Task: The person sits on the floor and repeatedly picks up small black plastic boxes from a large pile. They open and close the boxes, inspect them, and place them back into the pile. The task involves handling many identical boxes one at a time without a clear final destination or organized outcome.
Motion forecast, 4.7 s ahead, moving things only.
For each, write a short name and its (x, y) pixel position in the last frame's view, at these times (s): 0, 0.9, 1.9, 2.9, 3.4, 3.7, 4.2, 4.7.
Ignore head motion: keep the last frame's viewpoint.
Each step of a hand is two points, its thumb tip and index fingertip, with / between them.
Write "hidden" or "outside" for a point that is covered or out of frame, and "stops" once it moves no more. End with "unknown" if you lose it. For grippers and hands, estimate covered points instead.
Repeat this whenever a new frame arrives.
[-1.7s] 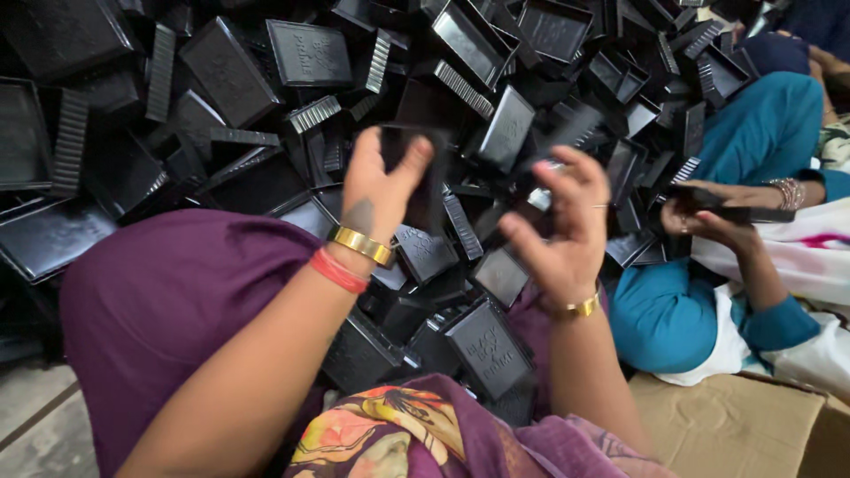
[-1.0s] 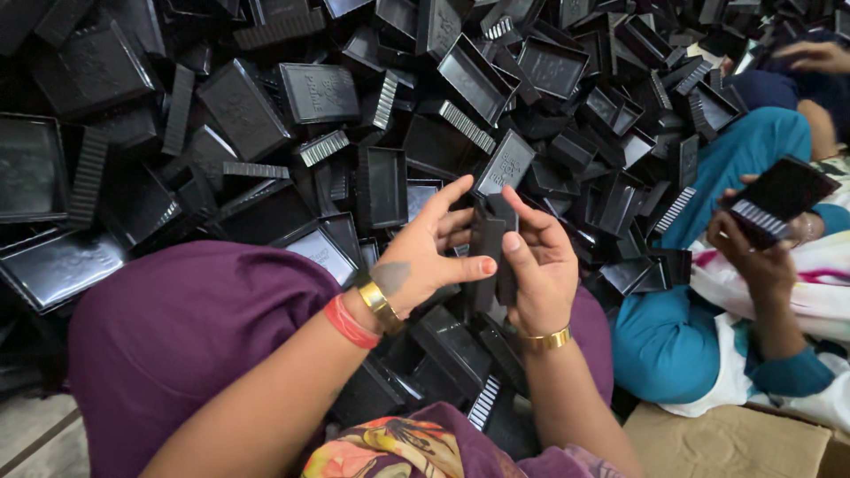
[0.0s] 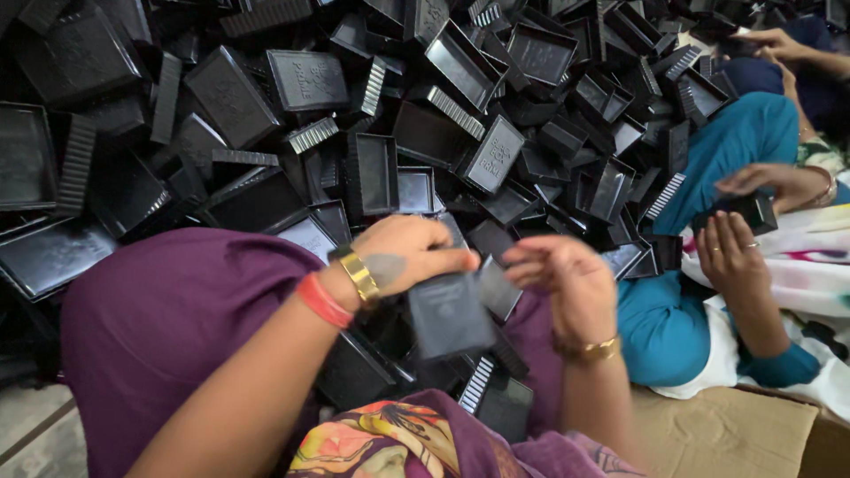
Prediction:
black plastic box half: (445, 303) (434, 322) (434, 322) hidden hidden hidden hidden hidden
black plastic box half: (452, 308) (438, 322) (438, 322) hidden hidden hidden hidden hidden
black plastic box lid: (376, 173) (406, 169) (505, 252) (447, 292) stops
ribbed black plastic box half: (497, 285) (525, 280) (512, 240) (448, 296) stops
ribbed black plastic box half: hidden hidden hidden (427, 142) (423, 151) (495, 203) (479, 200) (487, 242)
black plastic box lid: hidden hidden hidden (591, 260) (559, 267) (526, 241) (545, 210) (496, 240)
left hand: (467, 266)/(435, 264) (334, 140)/(394, 100) (493, 235)/(487, 209) (410, 176)/(398, 145) (369, 133)/(435, 151) (496, 219)/(488, 162) (483, 219)/(467, 129) (503, 233)/(477, 176)
right hand: (551, 251)/(528, 242) (512, 303)/(556, 252) (516, 288)/(546, 226) (588, 259)/(618, 231) (553, 297)/(566, 256) (518, 284)/(524, 238) (562, 257)/(555, 213) (480, 287)/(506, 224)

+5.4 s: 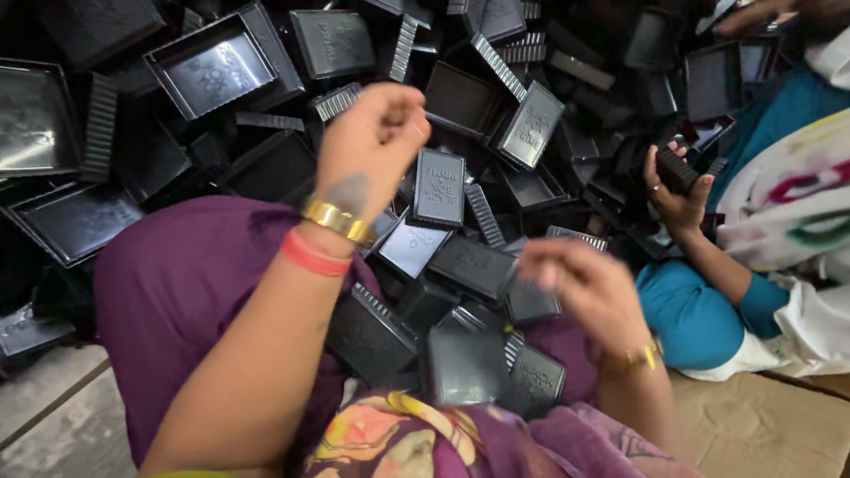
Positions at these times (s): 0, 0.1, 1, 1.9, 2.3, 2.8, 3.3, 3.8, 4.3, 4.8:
black plastic box lid: hidden hidden hidden (438, 185) (516, 202) (530, 222) (496, 267) (464, 246) stops
ribbed black plastic box half: hidden hidden (560, 190) (542, 123) (572, 199) (552, 222) (502, 271) (468, 250) stops
ribbed black plastic box half: hidden hidden hidden hidden hidden hidden hidden hidden (429, 109) (484, 199)
black plastic box lid: hidden hidden hidden hidden hidden hidden hidden (489, 182) (552, 200) (505, 205)
left hand: (426, 131)/(419, 113) (469, 177)/(443, 135) (479, 276)/(503, 231) (406, 134)/(433, 150) (496, 233)/(493, 132) (512, 238)/(500, 138) (487, 235)/(447, 221) (435, 171)/(408, 130) (420, 126)/(410, 106) (500, 221)/(487, 144)
right hand: (540, 271)/(531, 246) (545, 227)/(553, 226) (545, 228)/(548, 215) (498, 157)/(563, 113) (551, 225)/(570, 154) (527, 214)/(538, 162) (518, 294)/(495, 259) (497, 183)/(516, 173) (625, 205)/(566, 156) (519, 216)/(523, 169)

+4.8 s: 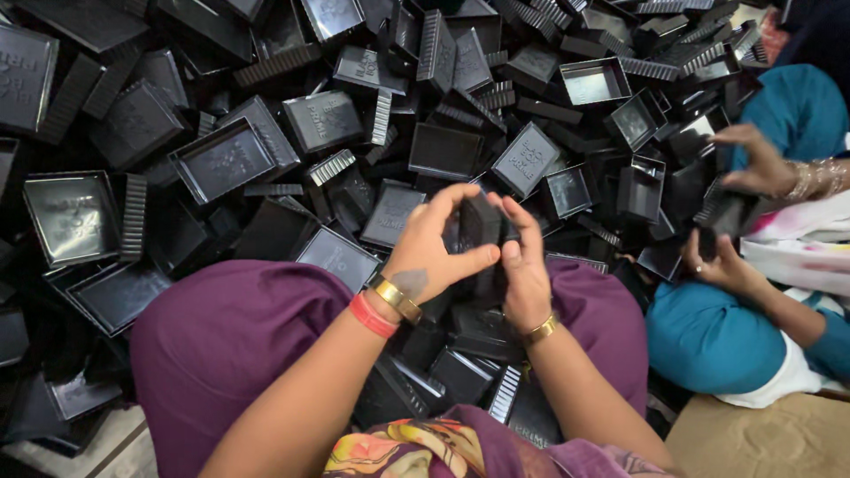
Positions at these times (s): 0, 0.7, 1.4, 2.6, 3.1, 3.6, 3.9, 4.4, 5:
ribbed black plastic box half: (470, 236) (467, 211) (514, 269) hidden hidden hidden hidden hidden hidden
black plastic box lid: (493, 239) (470, 202) (510, 273) hidden hidden hidden hidden hidden hidden
black plastic box lid: hidden hidden hidden (445, 229) (365, 205) (378, 205) (385, 207) (380, 204) (395, 202)
ribbed black plastic box half: hidden hidden hidden (565, 191) (565, 191) (571, 177) (585, 145) (600, 164) hidden
left hand: (488, 256)/(467, 186) (449, 212)/(431, 194) (508, 295)/(502, 251) (455, 255)/(445, 165) (324, 176)/(360, 169) (341, 177)/(367, 173) (347, 179)/(371, 172) (359, 185)/(361, 169) (379, 186)/(375, 167)
right hand: (505, 249)/(507, 204) (489, 253)/(516, 203) (573, 237)/(543, 245) (458, 232)/(430, 257) (516, 236)/(515, 231) (517, 221)/(526, 204) (583, 185)/(585, 178) (602, 206)/(587, 191) (562, 200)/(579, 187)

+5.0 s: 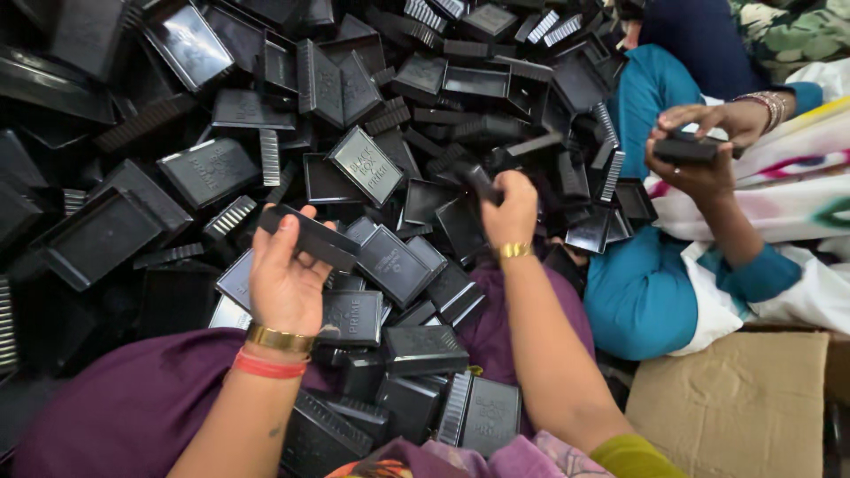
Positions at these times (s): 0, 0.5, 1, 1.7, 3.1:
black plastic box lid: (308, 236) (309, 232) (134, 230) (249, 214) (384, 249)
black plastic box half: (478, 183) (497, 191) hidden hidden hidden
ribbed black plastic box half: hidden hidden (447, 240) (417, 226) (420, 272)
left hand: (286, 224)/(280, 205) (275, 219)/(283, 197) (42, 237)/(109, 200) (209, 206)/(211, 182) (390, 279)/(363, 194)
right hand: (485, 197)/(498, 182) (423, 248)/(427, 221) (469, 264)/(469, 249) (406, 283)/(398, 270) (430, 267)/(426, 225)

